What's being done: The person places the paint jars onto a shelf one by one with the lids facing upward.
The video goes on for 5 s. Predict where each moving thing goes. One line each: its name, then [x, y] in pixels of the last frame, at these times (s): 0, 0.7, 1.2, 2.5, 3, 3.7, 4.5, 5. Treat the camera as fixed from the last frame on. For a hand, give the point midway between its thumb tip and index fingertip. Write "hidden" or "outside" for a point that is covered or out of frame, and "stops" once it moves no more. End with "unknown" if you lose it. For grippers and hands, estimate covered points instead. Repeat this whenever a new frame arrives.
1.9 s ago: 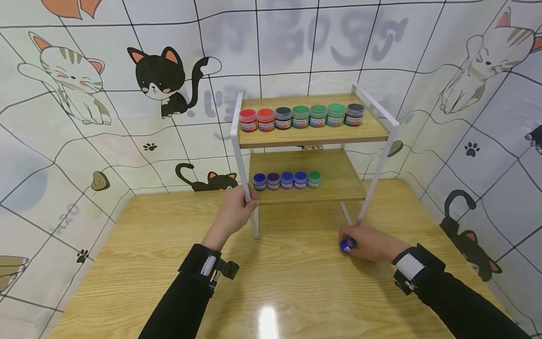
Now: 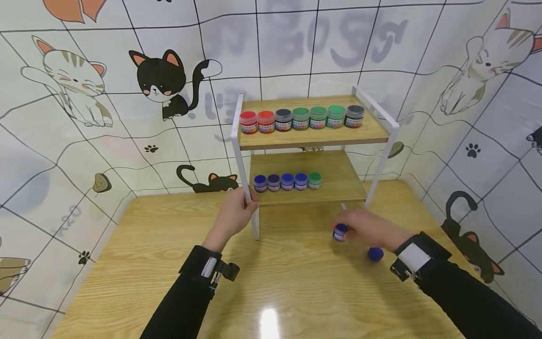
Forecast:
small blue-lidded paint jar: [340, 232] [339, 217] [336, 199] [328, 181] [327, 181] [326, 183] [329, 180] [329, 180]
right hand: [341, 234] [340, 218] [337, 200] [330, 179] [329, 178] [328, 188] [348, 238] [363, 246]

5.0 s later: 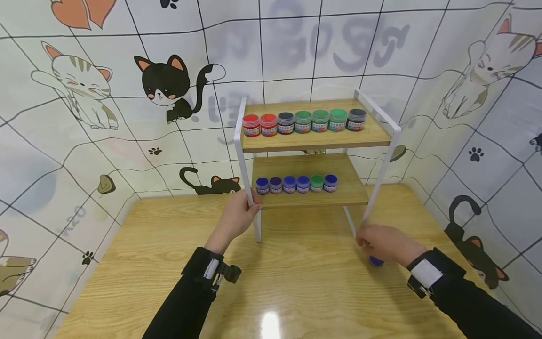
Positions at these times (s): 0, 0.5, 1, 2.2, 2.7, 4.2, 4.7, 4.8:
small blue-lidded paint jar: [377, 261] [375, 256] [373, 256] [364, 254] [360, 251] [355, 249] [353, 244] [353, 242]
right hand: [365, 249] [372, 262] [372, 264] [364, 256] [360, 255] [355, 252] [353, 246] [352, 244]

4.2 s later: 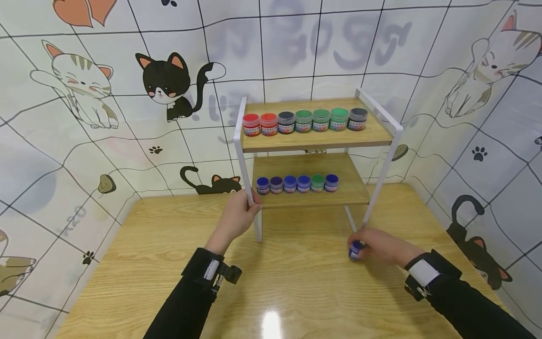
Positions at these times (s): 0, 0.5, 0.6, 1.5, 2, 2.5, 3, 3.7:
small blue-lidded paint jar: [356, 250] [353, 244] [353, 242] [344, 201] [347, 184] stops
right hand: [356, 252] [354, 246] [353, 244] [344, 202] [350, 185] [351, 182] [348, 183] [346, 177]

